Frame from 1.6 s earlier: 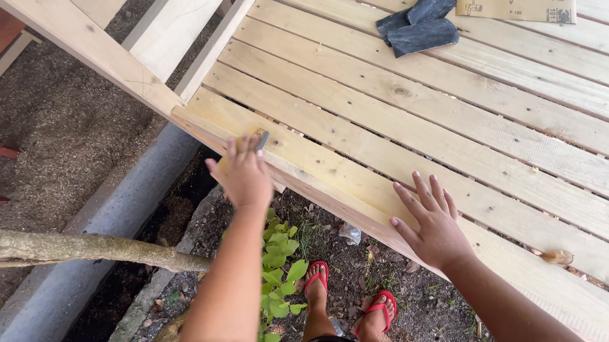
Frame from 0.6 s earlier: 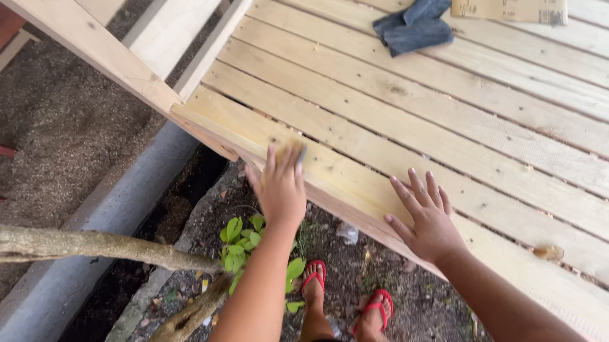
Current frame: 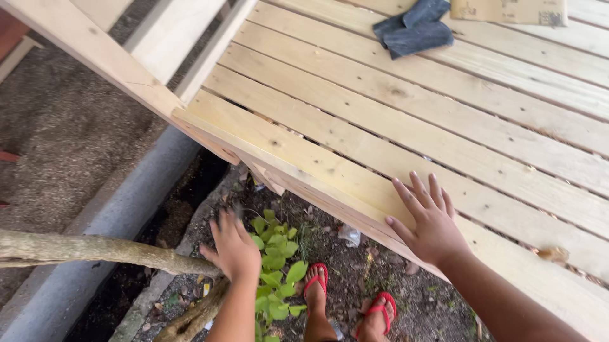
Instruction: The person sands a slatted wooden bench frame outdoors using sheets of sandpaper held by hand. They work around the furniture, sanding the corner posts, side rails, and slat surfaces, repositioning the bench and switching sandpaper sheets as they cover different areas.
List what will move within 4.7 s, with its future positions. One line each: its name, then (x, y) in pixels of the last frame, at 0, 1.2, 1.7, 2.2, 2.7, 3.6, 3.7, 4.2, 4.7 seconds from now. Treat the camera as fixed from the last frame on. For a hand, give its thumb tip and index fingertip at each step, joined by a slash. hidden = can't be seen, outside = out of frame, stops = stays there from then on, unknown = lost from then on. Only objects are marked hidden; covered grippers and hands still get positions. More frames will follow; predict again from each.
folded sandpaper sheet, tan back and black grit: (231, 220) (245, 153) (442, 244) (321, 184) (449, 251) outside outside (450, 244) (551, 290)
left hand: (244, 206)/(241, 191) (262, 164)/(270, 148) (456, 275)/(486, 262) (320, 206)/(343, 197) (444, 271)/(484, 270) outside outside (436, 268)/(477, 279) (534, 311)/(595, 334)
right hand: (387, 220)/(396, 178) (439, 214)/(444, 182) (589, 282)/(608, 260) (546, 306)/(603, 309) (561, 336)/(608, 333) outside outside outside outside

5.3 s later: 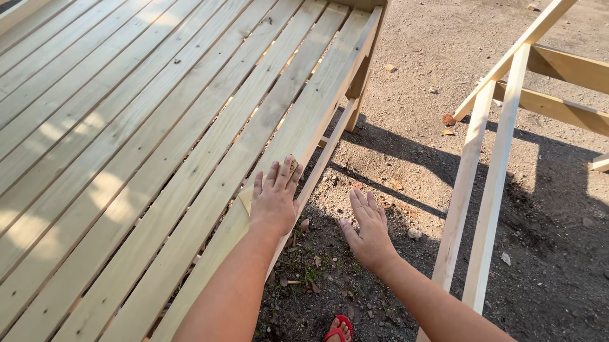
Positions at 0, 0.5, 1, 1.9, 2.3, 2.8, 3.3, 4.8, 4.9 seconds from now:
folded sandpaper sheet, tan back and black grit: (269, 187) (283, 171) (253, 179) (292, 155) (289, 157) (294, 151) (244, 201) (270, 142) (270, 143)
left hand: (295, 200)/(299, 163) (309, 184)/(299, 139) (261, 149)/(248, 137) (308, 158)/(299, 134) (304, 162)/(296, 137) (305, 156)/(296, 132) (270, 208)/(215, 173) (284, 153)/(261, 118) (285, 154)/(261, 119)
right hand: (343, 223)/(353, 192) (357, 177)/(369, 152) (355, 154)/(365, 132) (351, 146)/(355, 127) (356, 147)/(358, 127) (364, 148)/(367, 129) (335, 164)/(333, 161) (330, 156)/(332, 156) (330, 156)/(333, 157)

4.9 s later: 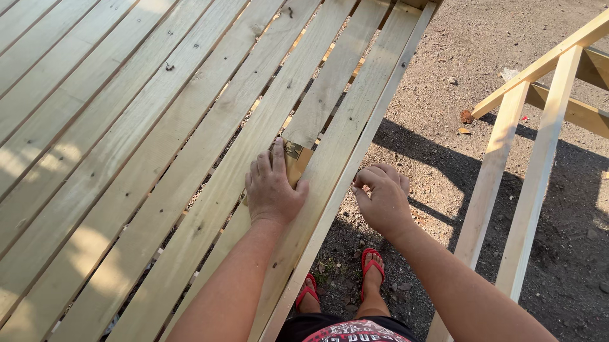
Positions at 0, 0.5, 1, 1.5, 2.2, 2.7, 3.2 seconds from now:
folded sandpaper sheet, tan back and black grit: (285, 169) (288, 167) (286, 167) (302, 173) (315, 205) (316, 197) (353, 136)
left hand: (301, 182)/(275, 140) (302, 179)/(277, 139) (299, 181)/(274, 139) (314, 196)/(310, 150) (336, 216)/(341, 196) (330, 219)/(336, 199) (328, 126)/(345, 130)
right hand: (355, 191)/(359, 191) (351, 192)/(357, 197) (353, 181)/(353, 194) (397, 152)/(404, 138) (377, 167)/(382, 152) (366, 164)/(365, 157) (347, 188)/(350, 156)

